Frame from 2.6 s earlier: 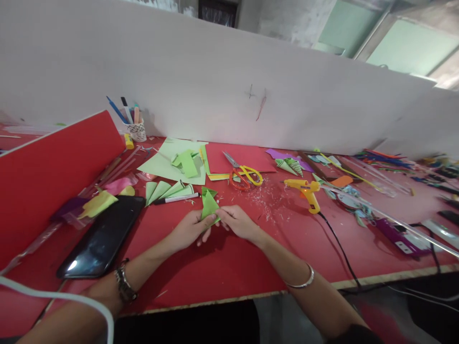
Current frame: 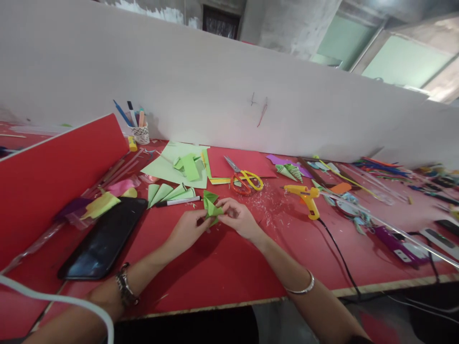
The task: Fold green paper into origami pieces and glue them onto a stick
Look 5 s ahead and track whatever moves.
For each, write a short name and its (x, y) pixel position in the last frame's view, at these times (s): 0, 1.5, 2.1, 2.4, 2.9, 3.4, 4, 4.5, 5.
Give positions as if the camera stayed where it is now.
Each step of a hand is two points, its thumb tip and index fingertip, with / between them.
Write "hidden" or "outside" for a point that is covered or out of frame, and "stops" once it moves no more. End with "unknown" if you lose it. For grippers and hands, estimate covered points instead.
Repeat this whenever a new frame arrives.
green folded paper triangle: (212, 209) (216, 208) (216, 216) (216, 213) (214, 210) (209, 219) (210, 219) (210, 225) (210, 213)
left hand: (214, 218)/(211, 227) (215, 215)/(212, 226) (215, 218)/(209, 218) (214, 215)/(210, 222) (214, 214)/(212, 218) (217, 221)/(210, 242) (216, 217)/(217, 237) (218, 219)/(214, 241) (216, 216)/(214, 234)
right hand: (218, 217)/(223, 217) (218, 219)/(217, 216) (214, 223)/(209, 219) (214, 221)/(213, 219) (215, 220)/(219, 230) (213, 229)/(219, 237) (215, 223)/(219, 235) (216, 223)/(223, 235) (218, 214)/(223, 227)

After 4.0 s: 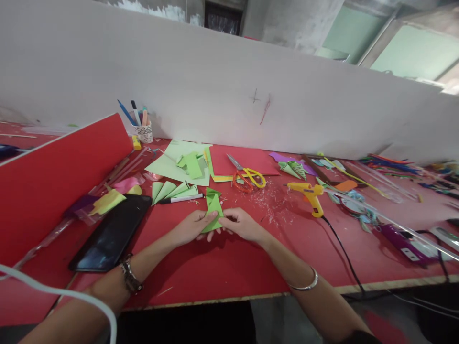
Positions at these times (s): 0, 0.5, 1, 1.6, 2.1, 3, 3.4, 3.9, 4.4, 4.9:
green folded paper triangle: (213, 215) (213, 221) (213, 210) (212, 216) (210, 222) (213, 216) (213, 209) (213, 211) (213, 208) (215, 204)
left hand: (219, 213)/(220, 233) (221, 215)/(217, 237) (219, 212)/(217, 229) (220, 213)/(214, 226) (214, 204)/(207, 220) (216, 210)/(210, 222) (214, 210)/(215, 225) (222, 220)/(217, 229) (221, 216)/(214, 227) (217, 213)/(210, 220)
right hand: (218, 219)/(222, 231) (219, 219)/(225, 231) (221, 210)/(226, 223) (221, 216)/(229, 228) (217, 225)/(215, 218) (224, 215)/(216, 212) (222, 215)/(220, 216) (219, 215)/(222, 209) (220, 213)/(215, 205) (219, 214)/(223, 227)

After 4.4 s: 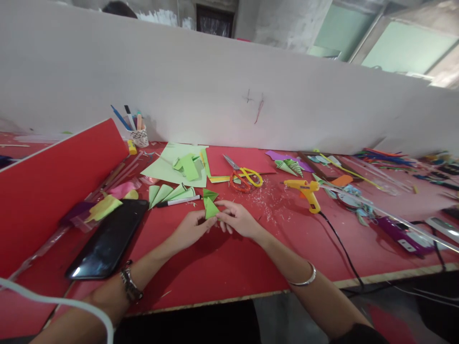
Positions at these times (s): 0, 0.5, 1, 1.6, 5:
green folded paper triangle: (210, 209) (211, 205) (205, 213) (205, 217) (203, 218)
left hand: (217, 217)/(212, 229) (213, 214)/(207, 222) (216, 220)/(202, 232) (217, 220)/(203, 233) (199, 199)/(199, 215)
right hand: (217, 215)/(212, 206) (216, 215)/(220, 228) (214, 228)/(222, 238) (213, 232)/(224, 242) (220, 213)/(202, 219)

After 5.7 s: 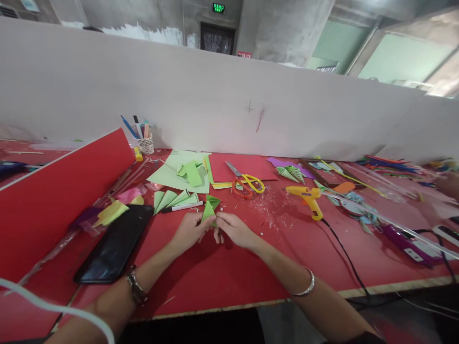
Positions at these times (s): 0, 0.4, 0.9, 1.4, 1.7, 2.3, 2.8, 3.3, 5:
green folded paper triangle: (209, 212) (215, 226) (214, 222) (212, 218) (211, 220) (218, 210) (218, 210) (212, 232) (215, 239)
left hand: (214, 217)/(204, 232) (219, 228)/(205, 240) (216, 221)/(213, 233) (208, 212)/(206, 223) (208, 211)/(206, 223) (214, 215)/(208, 232) (216, 221)/(211, 239) (216, 237)/(214, 229) (212, 247)/(211, 238)
right hand: (213, 219)/(214, 229) (215, 220)/(219, 230) (216, 219)/(218, 223) (218, 216)/(219, 227) (217, 219)/(221, 235) (226, 207)/(226, 221) (218, 218)/(219, 225) (215, 227)/(218, 233) (215, 224)/(213, 229)

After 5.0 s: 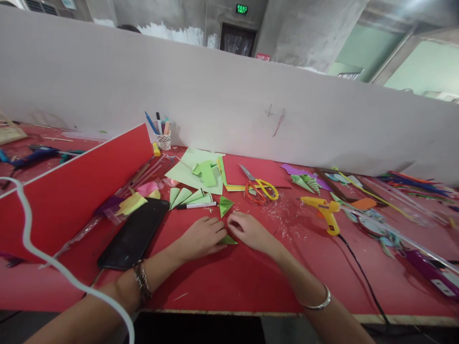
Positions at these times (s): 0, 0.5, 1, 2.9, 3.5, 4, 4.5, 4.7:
green pleated origami piece: (225, 205) (225, 205) (225, 205) (225, 205) (225, 205) (224, 194) (223, 208) (225, 213)
thin wooden stick: hidden hidden hidden (233, 173) (219, 194) (215, 194) (225, 180) (227, 182)

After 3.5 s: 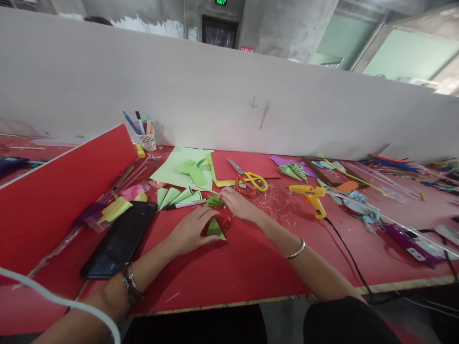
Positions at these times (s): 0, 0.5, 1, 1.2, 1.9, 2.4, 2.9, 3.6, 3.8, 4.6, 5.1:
green folded paper triangle: (215, 229) (217, 233) (217, 241) (217, 241) (217, 241) (217, 241) (220, 245) (222, 243) (225, 242) (220, 241) (220, 240)
green pleated origami piece: (214, 202) (214, 191) (211, 204) (213, 209) (210, 212) (208, 221) (230, 230) (238, 216) stops
thin wooden stick: (209, 191) (205, 191) (212, 176) (214, 178) (216, 193) (216, 189) (232, 207) (229, 240) (229, 239) hidden hidden
left hand: (220, 238)/(221, 217) (213, 228)/(217, 216) (210, 216)/(211, 218) (205, 211)/(207, 219) (212, 214)/(208, 218) (212, 215)/(211, 214) (217, 237)/(219, 234) (217, 246)/(216, 245) stops
right hand: (224, 197)/(220, 203) (222, 196)/(218, 195) (213, 206)/(209, 194) (213, 209)/(214, 199) (213, 214)/(216, 214) (210, 220)/(209, 218) (233, 230)/(236, 224) (236, 240)/(231, 243) (233, 243)/(231, 246) (227, 248)/(226, 250) (225, 246)/(225, 248)

